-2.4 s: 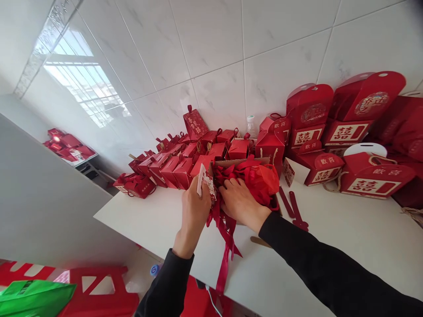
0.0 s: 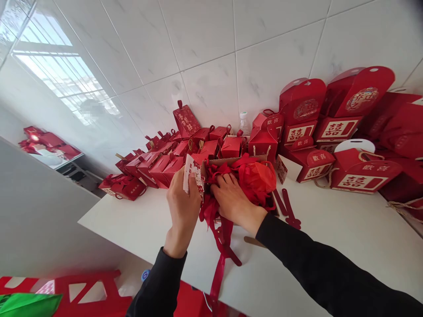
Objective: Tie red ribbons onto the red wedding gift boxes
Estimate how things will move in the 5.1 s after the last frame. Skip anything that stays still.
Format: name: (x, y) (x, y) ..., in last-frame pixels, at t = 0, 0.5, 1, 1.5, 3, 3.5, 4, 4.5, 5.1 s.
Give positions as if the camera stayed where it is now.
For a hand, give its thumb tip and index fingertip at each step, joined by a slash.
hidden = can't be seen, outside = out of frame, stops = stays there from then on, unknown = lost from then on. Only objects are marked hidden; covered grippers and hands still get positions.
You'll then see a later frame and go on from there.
stack of white and red printed cards: (193, 174) (193, 173) (196, 174) (199, 178) (208, 174) stops
gold handle strip: (253, 241) (253, 241) (253, 241) (253, 241) (253, 241) (253, 241) (295, 262) (376, 272) (301, 213)
dark red handle strip: (232, 255) (232, 255) (232, 255) (232, 255) (232, 255) (232, 255) (246, 236) (287, 247) (307, 206)
left hand: (191, 174)/(194, 169) (191, 173)/(193, 169) (193, 174)/(194, 169) (200, 177)/(199, 179) (205, 195)/(199, 187) (222, 251)/(226, 254) (237, 247)/(242, 230) (270, 244)/(271, 247) (280, 229)/(287, 218)
right hand: (216, 201)/(214, 193) (210, 190)/(210, 184) (216, 195)/(217, 190) (220, 198)/(215, 194) (254, 183)/(241, 174) (314, 266)/(304, 253) (302, 260)/(298, 268) (368, 279)/(361, 297) (328, 240)/(313, 233)

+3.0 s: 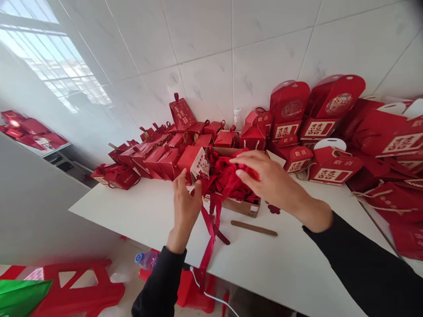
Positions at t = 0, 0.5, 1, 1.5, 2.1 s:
gold handle strip: (254, 229) (254, 229) (264, 233) (318, 236) (279, 199)
dark red handle strip: (221, 235) (221, 235) (230, 219) (264, 226) (284, 193)
left hand: (197, 184)/(192, 178) (211, 234)/(214, 237) (224, 230)/(229, 216) (251, 224)/(253, 228) (261, 213)/(267, 204)
right hand: (240, 172)/(230, 164) (287, 244)/(281, 235) (278, 240)/(275, 247) (324, 249)/(319, 264) (300, 222)/(289, 218)

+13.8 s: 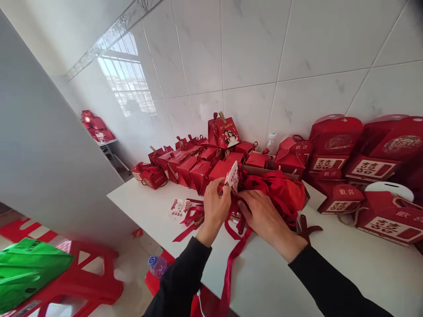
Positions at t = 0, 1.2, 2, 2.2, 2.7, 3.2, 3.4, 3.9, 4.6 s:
stack of white and red printed cards: (232, 178) (234, 183) (234, 186) (234, 186) (235, 188) (237, 187) (235, 192) stops
white card with wedding couple print: (180, 210) (180, 210) (180, 210) (180, 210) (180, 210) (180, 210) (180, 210) (178, 211) (197, 208)
left hand: (226, 185)/(228, 179) (234, 191)/(232, 169) (234, 193)/(234, 171) (234, 193)/(235, 172) (234, 194)/(237, 173) (238, 195)/(236, 176) (240, 198)/(231, 181) (176, 213)/(170, 212) (189, 192)/(184, 192)
right hand: (241, 200)/(235, 198) (246, 208)/(246, 207) (247, 206)/(245, 198) (246, 205)/(241, 194) (249, 212)/(251, 211) (254, 212)/(252, 212) (254, 211)/(251, 210) (255, 209)/(248, 198) (250, 212)/(239, 201)

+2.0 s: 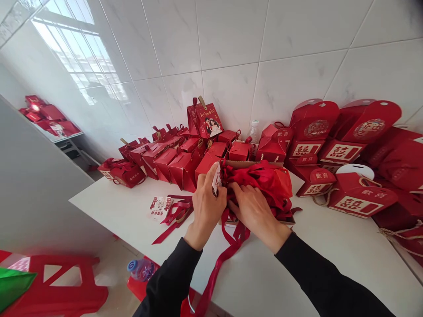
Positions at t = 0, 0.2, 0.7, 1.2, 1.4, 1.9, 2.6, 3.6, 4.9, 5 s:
stack of white and red printed cards: (216, 180) (216, 179) (218, 181) (220, 181) (218, 186) (217, 188) (217, 188) hidden (227, 192) (227, 192)
white card with wedding couple print: (159, 207) (159, 207) (159, 207) (159, 207) (159, 207) (159, 210) (172, 211) (209, 188) (226, 193) (226, 193)
left hand: (217, 187)/(216, 163) (217, 187)/(218, 164) (217, 188)/(219, 166) (221, 188)/(219, 168) (223, 193)/(213, 175) (156, 213)/(149, 213) (161, 192)/(156, 193) (197, 166)/(198, 152) (238, 195)/(227, 170) (238, 194)/(225, 170)
right hand: (232, 199)/(229, 190) (230, 198)/(225, 186) (233, 204)/(236, 203) (238, 204)/(237, 204) (238, 203)/(236, 202) (239, 202)/(232, 191) (233, 209)/(221, 197) (222, 179)/(224, 169) (238, 199)/(231, 196) (237, 198)/(231, 196)

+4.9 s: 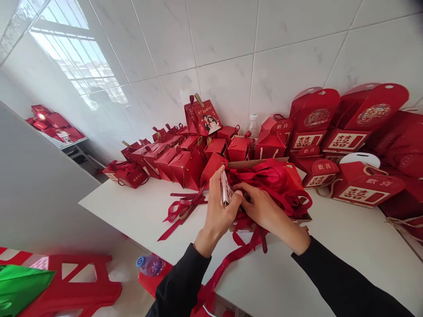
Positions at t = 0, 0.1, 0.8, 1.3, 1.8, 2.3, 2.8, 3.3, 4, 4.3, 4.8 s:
stack of white and red printed cards: (226, 188) (225, 188) (221, 184) (221, 184) (223, 180) (220, 185) stops
small bunch of red ribbon and strips: (183, 209) (183, 209) (183, 209) (183, 209) (183, 209) (183, 209) (183, 209) (187, 205) (172, 204) (169, 203) (165, 208)
left hand: (237, 190)/(225, 166) (237, 189)/(223, 166) (224, 185)/(222, 170) (223, 187)/(222, 174) (224, 187)/(221, 178) (216, 200)/(218, 191) (188, 209)/(189, 199) (192, 209)/(189, 202) (177, 205)/(176, 204) (174, 201)/(173, 201) (168, 200)/(170, 205)
right hand: (238, 194)/(231, 192) (237, 194)/(231, 192) (231, 191)/(226, 190) (230, 189)/(231, 188) (235, 193)/(235, 192) (238, 192)/(230, 187) (240, 192)/(231, 184) (235, 198)/(226, 191) (237, 211)/(226, 208) (216, 232)/(203, 229) (200, 218)/(198, 209)

